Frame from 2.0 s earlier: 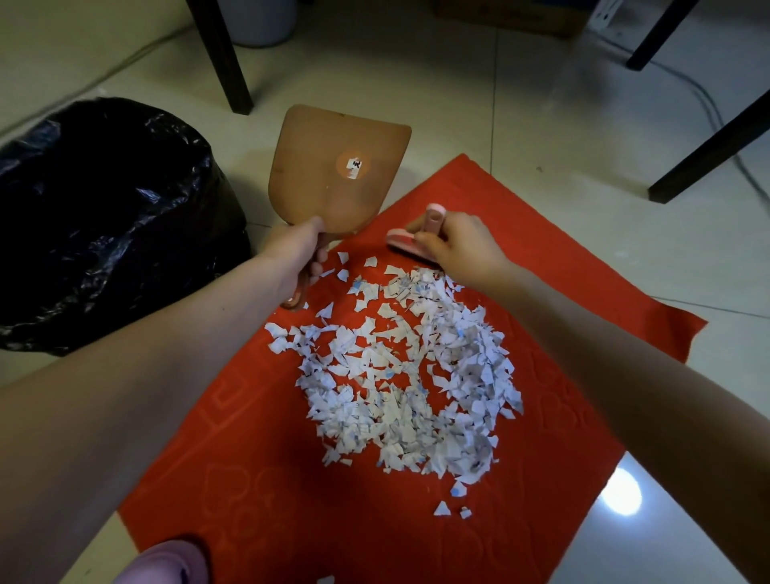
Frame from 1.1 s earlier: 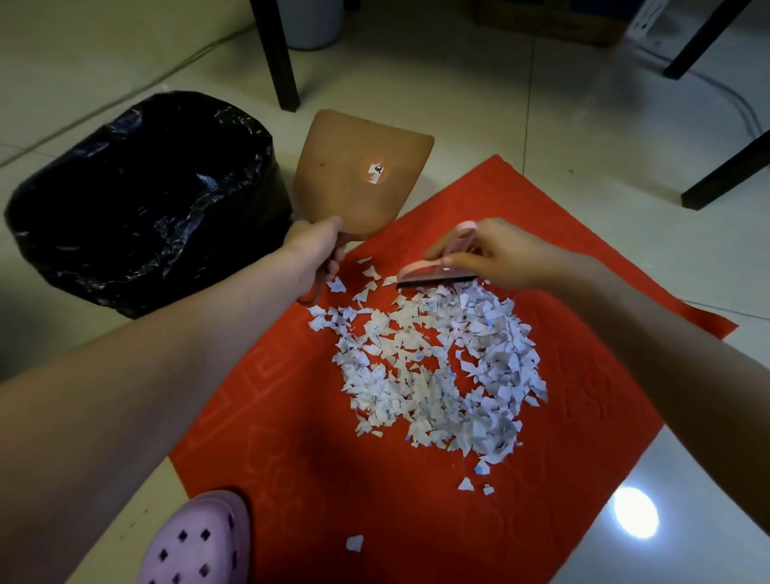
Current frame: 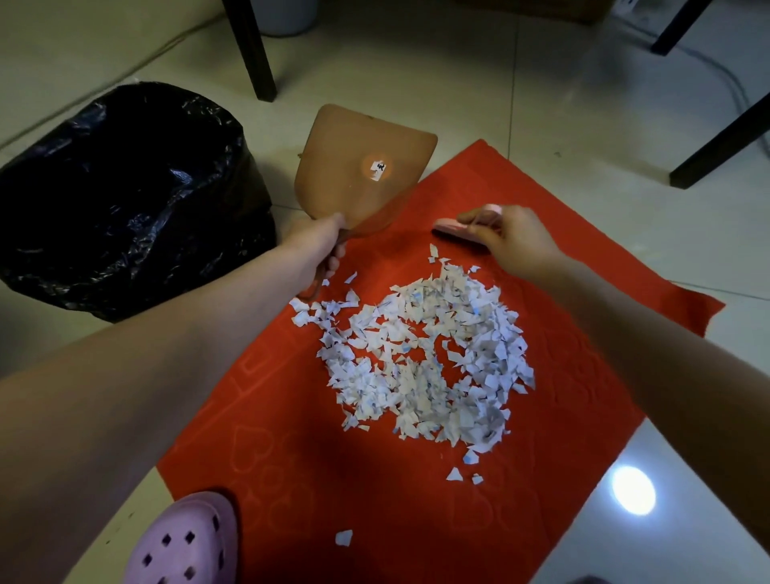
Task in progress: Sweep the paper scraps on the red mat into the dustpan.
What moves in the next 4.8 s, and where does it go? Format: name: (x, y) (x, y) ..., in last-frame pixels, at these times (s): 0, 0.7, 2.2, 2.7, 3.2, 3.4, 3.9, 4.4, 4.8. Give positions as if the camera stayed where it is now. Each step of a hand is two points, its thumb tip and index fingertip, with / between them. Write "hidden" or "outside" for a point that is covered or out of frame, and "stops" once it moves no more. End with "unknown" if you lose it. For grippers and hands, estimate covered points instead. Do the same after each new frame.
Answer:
translucent orange dustpan: (361, 170) (399, 189) (404, 193) (406, 193) (428, 202) stops
small pink hand brush: (467, 229) (524, 264) (479, 252) (536, 283) (531, 317) (540, 295) (506, 335) (538, 338) (543, 338)
left hand: (346, 223)/(348, 239) (380, 242)/(380, 257) (384, 244)/(385, 258) (386, 245)/(386, 260) (402, 255)/(407, 270) (403, 258)/(409, 274) (406, 261)/(410, 277) (399, 258)/(403, 274) (404, 258)/(403, 272)
right hand: (470, 225)/(456, 220) (533, 255)/(519, 246) (482, 245)/(471, 235) (554, 272)/(535, 259) (541, 302)/(538, 311) (561, 280)/(547, 267) (507, 322)/(499, 319) (537, 325)/(533, 329) (553, 320)/(541, 300)

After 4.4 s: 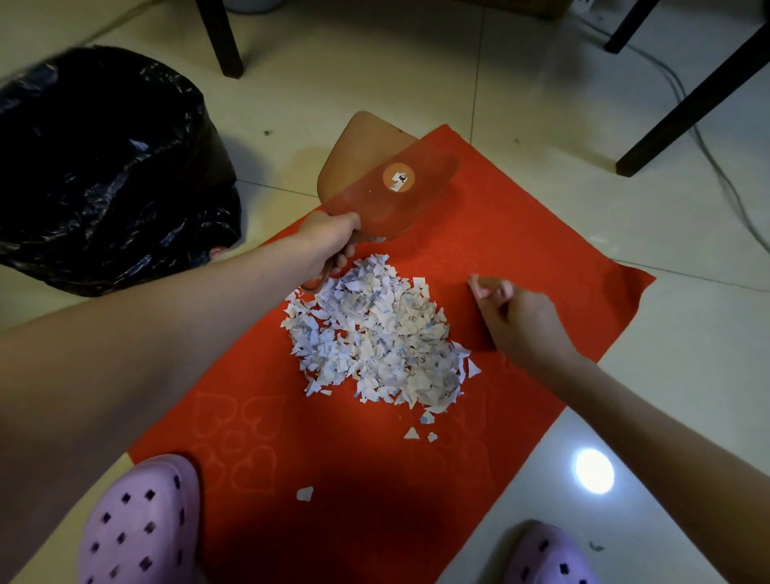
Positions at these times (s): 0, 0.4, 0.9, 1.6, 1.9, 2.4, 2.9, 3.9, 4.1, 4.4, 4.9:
small pink hand brush: (487, 303) (490, 302) (492, 289) (516, 287) (487, 298) (496, 295) (476, 247) (492, 279) (473, 309) (457, 284) (325, 510)
right hand: (486, 291)/(484, 296) (498, 284)/(490, 267) (495, 283)/(493, 247) (530, 272)/(517, 257) (505, 287)/(492, 278) (501, 286)/(491, 280) (478, 236)/(487, 248) (499, 265)/(490, 254) (478, 295)/(475, 293) (475, 275)/(464, 253) (315, 497)/(302, 487)

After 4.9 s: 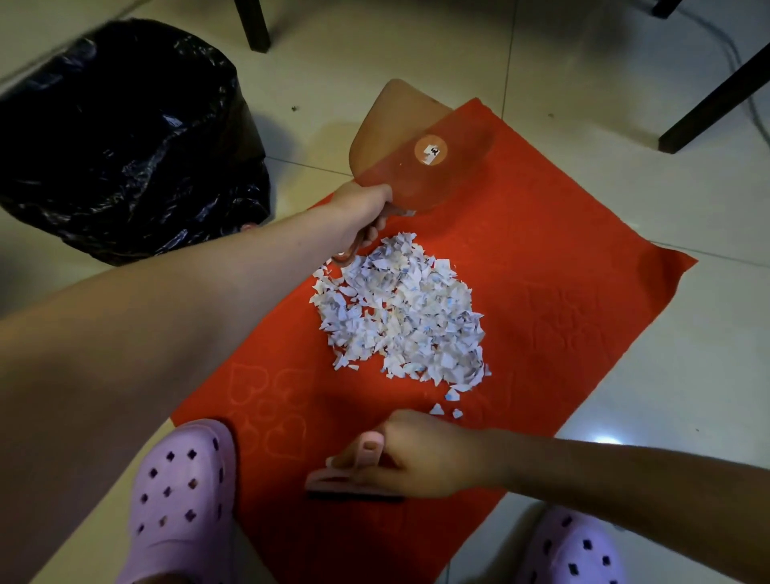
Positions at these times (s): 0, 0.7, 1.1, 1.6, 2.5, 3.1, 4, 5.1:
translucent orange dustpan: (415, 148) (411, 142) (378, 121) (350, 116) (309, 76) (317, 87) (323, 96) (336, 96)
small pink hand brush: (356, 476) (344, 404) (361, 344) (326, 322) (287, 239) (366, 259) (370, 236) (341, 195)
pile of white paper scraps: (403, 313) (402, 310) (395, 289) (414, 293) (410, 315) (416, 326) (418, 319) (414, 318)
left hand: (391, 203)/(400, 219) (386, 198)/(386, 211) (358, 178)/(355, 191) (332, 172)/(329, 188) (296, 143)/(296, 154) (304, 150)/(304, 162) (309, 155)/(310, 169) (318, 155)/(319, 169)
right hand: (347, 462)/(333, 454) (343, 400)/(335, 395) (357, 316)/(342, 312) (325, 297)/(307, 286) (291, 244)/(297, 225) (368, 246)/(376, 239) (375, 217)/(382, 211) (344, 187)/(365, 182)

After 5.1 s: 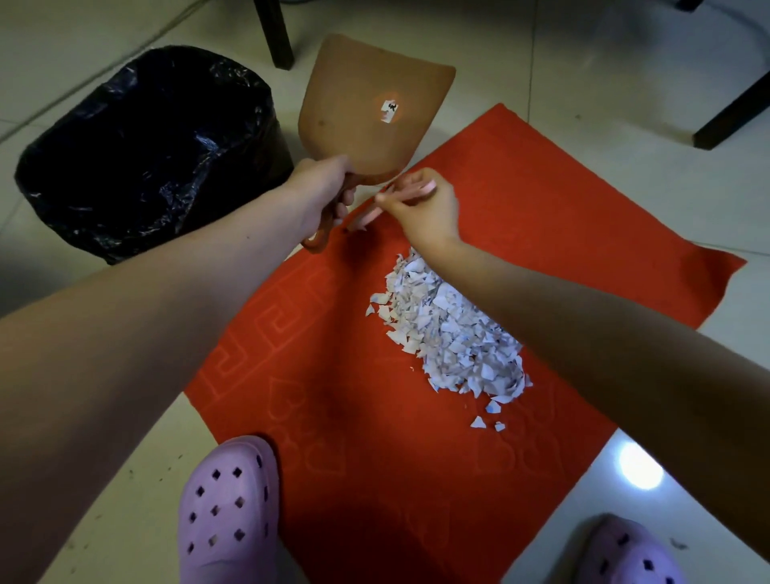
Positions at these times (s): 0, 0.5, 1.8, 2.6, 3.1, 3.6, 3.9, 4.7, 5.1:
translucent orange dustpan: (372, 111) (366, 115) (387, 132) (409, 141) (437, 147) (458, 153) (463, 155) stops
small pink hand brush: (377, 208) (425, 248) (442, 276) (432, 374) (488, 317) (486, 433) (506, 324) (531, 290) (595, 282)
pile of white paper scraps: (449, 329) (453, 329) (464, 334) (449, 302) (451, 311) (455, 304) (457, 302) (467, 309) (464, 306)
left hand: (353, 169)/(355, 184) (349, 173)/(350, 188) (368, 187)/(369, 201) (384, 196)/(382, 209) (409, 203)/(407, 215) (426, 210)/(425, 222) stops
right hand: (378, 200)/(400, 194) (427, 240)/(447, 231) (459, 267)/(452, 264) (432, 351)/(422, 354) (513, 298)/(503, 296) (489, 409)/(477, 412) (527, 322)/(512, 321) (563, 285)/(552, 281) (633, 274)/(631, 268)

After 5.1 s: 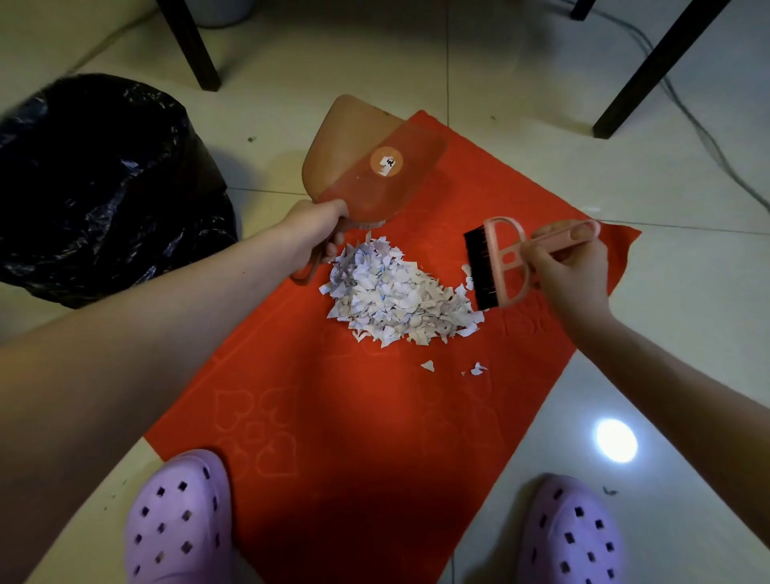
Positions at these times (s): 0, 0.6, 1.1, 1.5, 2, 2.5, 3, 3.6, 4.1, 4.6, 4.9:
translucent orange dustpan: (369, 161) (377, 165) (380, 167) (380, 169) (382, 169) (385, 168) (386, 168) (386, 168) (381, 167) (391, 172) (394, 153)
small pink hand brush: (502, 260) (473, 255) (471, 267) (547, 263) (525, 262) (516, 275) (480, 277) (449, 370) (441, 314) (435, 301) (430, 268)
left hand: (348, 216)/(345, 225) (354, 219)/(351, 229) (356, 220)/(355, 230) (355, 221)/(356, 232) (357, 221)/(356, 232) (360, 221)/(360, 233) (363, 223)/(362, 233) (361, 222)/(363, 235) (356, 223)/(356, 233) (361, 225)/(360, 236) (362, 208)/(362, 223)
right hand: (532, 249)/(528, 244) (487, 244)/(485, 240) (483, 254)/(482, 251) (546, 231)/(555, 249) (537, 230)/(535, 243) (519, 235)/(523, 254) (491, 272)/(488, 268) (441, 351)/(432, 349) (451, 312)/(440, 306) (450, 299)/(437, 294) (441, 265)/(432, 255)

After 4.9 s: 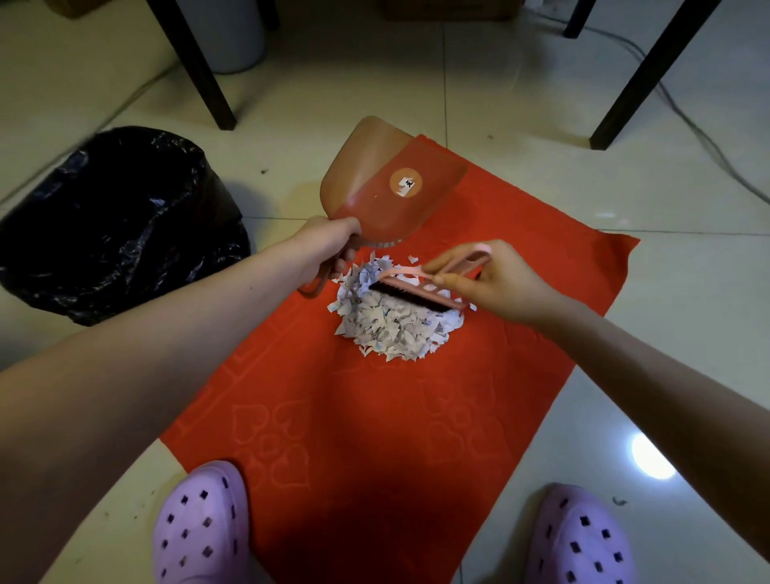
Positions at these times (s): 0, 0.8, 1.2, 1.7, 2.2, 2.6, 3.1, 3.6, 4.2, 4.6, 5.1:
translucent orange dustpan: (387, 182) (286, 195) (286, 208) (308, 272) (275, 343) (264, 366) (271, 360) stops
small pink hand brush: (423, 285) (330, 255) (359, 266) (436, 255) (390, 240) (338, 234) (344, 256) (334, 289) (360, 266) (337, 314) (348, 271)
pile of white paper scraps: (396, 312) (386, 312) (392, 317) (397, 314) (397, 314) (397, 314) (392, 314) (384, 326) (387, 320) (372, 337) (380, 327)
left hand: (361, 232)/(361, 246) (273, 251)/(274, 264) (268, 264)/(267, 277) (261, 324)/(258, 336) (188, 375)/(179, 397) (188, 398)/(176, 420) (201, 387)/(189, 408) (209, 389)/(201, 405) (203, 386)/(196, 401) stops
right hand: (434, 282)/(425, 273) (341, 229)/(339, 229) (381, 241)/(382, 245) (465, 240)/(463, 237) (408, 227)/(406, 217) (344, 235)/(338, 222) (343, 257)/(350, 256) (350, 293)/(341, 281) (361, 264)/(362, 265) (346, 317)/(335, 311) (351, 270)/(347, 267)

